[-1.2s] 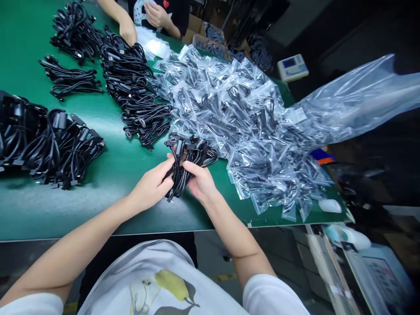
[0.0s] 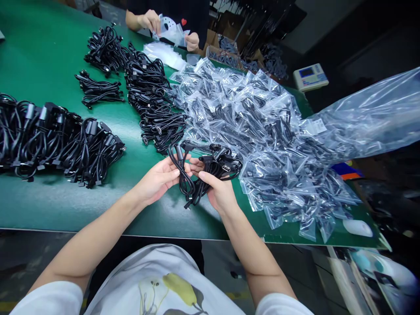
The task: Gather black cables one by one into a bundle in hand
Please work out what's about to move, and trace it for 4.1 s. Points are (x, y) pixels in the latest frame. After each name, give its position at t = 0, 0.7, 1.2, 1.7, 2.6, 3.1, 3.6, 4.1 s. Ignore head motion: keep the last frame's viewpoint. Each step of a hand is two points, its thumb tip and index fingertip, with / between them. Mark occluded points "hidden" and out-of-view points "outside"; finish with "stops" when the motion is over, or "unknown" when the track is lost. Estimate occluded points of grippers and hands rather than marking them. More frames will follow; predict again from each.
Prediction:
bundle of black cables: (205, 170) (118, 77) (89, 85) (100, 77) stops
bundle of black cables: hidden hidden hidden hidden outside (178, 172) (188, 165) (189, 164)
left hand: (184, 170)/(187, 157) (146, 155)/(143, 139) (154, 162)/(148, 142) (132, 155)/(130, 141) (30, 142)/(20, 142) (182, 172)/(179, 167) (187, 160)/(179, 148) (184, 162)/(181, 146)
right hand: (197, 172)/(195, 161) (112, 99)/(112, 80) (91, 100)/(89, 71) (102, 105)/(97, 77) (171, 179)/(167, 175) (181, 181)/(175, 163) (190, 177)/(183, 174) (191, 174)/(182, 179)

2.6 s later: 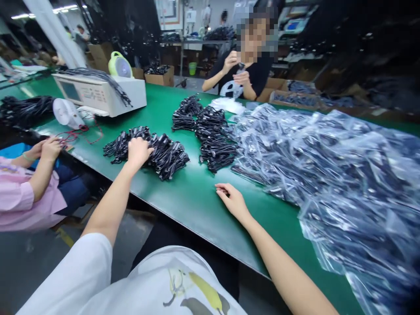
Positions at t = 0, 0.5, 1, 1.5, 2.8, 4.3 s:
bundle of black cables: (140, 140) (226, 176) (235, 181) (236, 180) (231, 181) (265, 185)
left hand: (152, 147)/(148, 147) (229, 175)/(227, 175) (235, 175)/(229, 166) (232, 176)/(231, 165) (235, 174)/(231, 168) (246, 207)/(238, 204)
right hand: (217, 191)/(215, 188) (227, 188)/(224, 176) (235, 191)/(230, 189) (236, 188)/(228, 191) (235, 192)/(229, 195) (263, 180)/(260, 181)

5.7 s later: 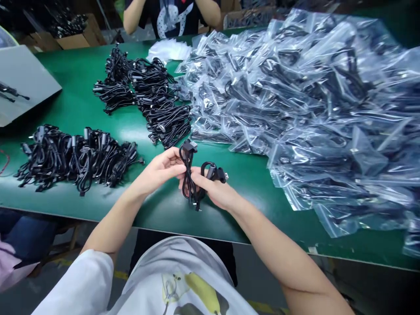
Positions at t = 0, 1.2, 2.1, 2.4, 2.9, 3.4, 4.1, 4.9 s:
bundle of black cables: (199, 177) (194, 175) (198, 173) (197, 169) (200, 175) (223, 160) (226, 162) (206, 169)
left hand: (185, 165)/(183, 160) (184, 160)/(179, 162) (187, 164)/(174, 152) (185, 161)/(181, 155) (182, 157)/(181, 152) (200, 181)/(195, 177) (177, 171)/(177, 167) (189, 164)/(188, 165)
right hand: (190, 171)/(180, 179) (185, 172)/(180, 184) (184, 170)/(191, 176) (194, 173)/(195, 173) (190, 165)/(189, 172) (215, 147)/(215, 154) (212, 156)/(216, 149) (193, 165)/(189, 156)

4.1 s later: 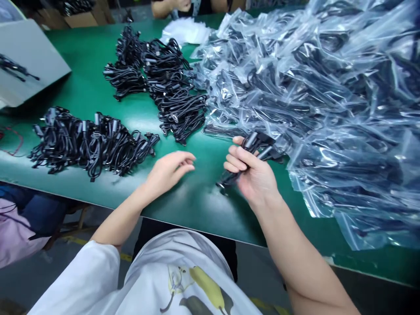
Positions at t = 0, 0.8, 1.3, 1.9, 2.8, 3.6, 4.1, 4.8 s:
bundle of black cables: (248, 157) (222, 164) (202, 169) (212, 167) (204, 171) (203, 172) (204, 180) (210, 176)
left hand: (189, 164)/(189, 159) (203, 156)/(202, 158) (202, 158)/(191, 156) (195, 151)/(192, 148) (192, 167)/(192, 151) (204, 176)/(196, 161) (198, 163)/(199, 161) (178, 149)/(191, 149)
right hand: (232, 150)/(237, 143) (209, 158)/(204, 148) (209, 171)/(201, 153) (201, 168)/(197, 160) (214, 174)/(201, 158) (199, 174)/(194, 169) (191, 183)/(185, 177) (203, 164)/(198, 160)

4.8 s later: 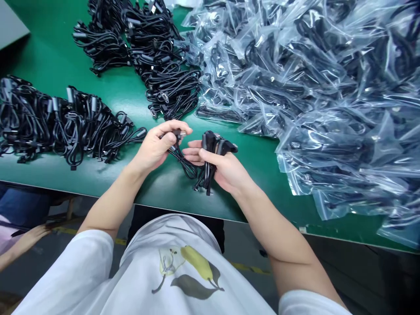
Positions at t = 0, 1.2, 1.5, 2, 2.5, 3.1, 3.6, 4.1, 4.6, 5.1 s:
bundle of black cables: (205, 159) (234, 136) (236, 134) (237, 135) (235, 136) (237, 136) (241, 135) (244, 137) (222, 150) (212, 154)
coiled black cable: (127, 141) (127, 141) (127, 141) (127, 141) (127, 141) (127, 141) (127, 141) (127, 141) (157, 122) (189, 134)
left hand: (171, 129)/(184, 130) (211, 170)/(205, 174) (211, 170)/(205, 173) (208, 165)/(200, 150) (207, 159)/(198, 163) (214, 174)/(202, 166) (216, 164)/(203, 168) (176, 155)/(176, 152) (149, 138)/(154, 136) (191, 131)/(192, 129)
right hand: (198, 147)/(192, 143) (232, 123)/(225, 119) (234, 122)/(228, 117) (237, 119)/(231, 114) (234, 123)/(227, 122) (237, 123)/(230, 126) (240, 123)/(232, 127) (237, 124)/(235, 126) (206, 146)/(207, 142) (192, 155)/(197, 153)

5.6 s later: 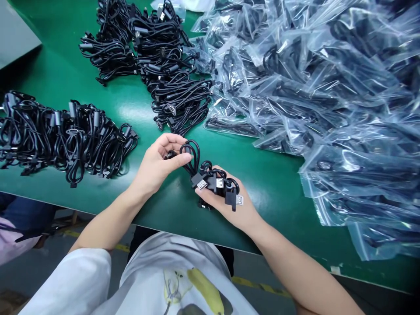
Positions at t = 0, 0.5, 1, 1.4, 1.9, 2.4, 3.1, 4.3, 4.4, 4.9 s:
bundle of black cables: (217, 186) (227, 180) (224, 179) (222, 175) (219, 177) (261, 161) (262, 163) (251, 165) (248, 166) (256, 162)
coiled black cable: (191, 164) (199, 162) (199, 163) (197, 181) (200, 185) (240, 165) (237, 166) (229, 169) (227, 169) (243, 168)
left hand: (193, 155)/(184, 144) (191, 157)/(187, 136) (188, 152)/(185, 139) (201, 167)/(202, 153) (204, 170)/(206, 157) (228, 213)/(209, 196) (227, 202)/(224, 202) (226, 204)/(211, 186) (226, 208)/(213, 184) (219, 189)/(216, 168)
right hand: (195, 189)/(205, 187) (203, 179)/(206, 177) (203, 180)/(204, 177) (203, 176)/(208, 168) (198, 180)/(202, 166) (240, 152)/(250, 148) (238, 156)/(246, 158) (230, 158)/(244, 155) (228, 160)/(243, 155) (244, 154)/(252, 148)

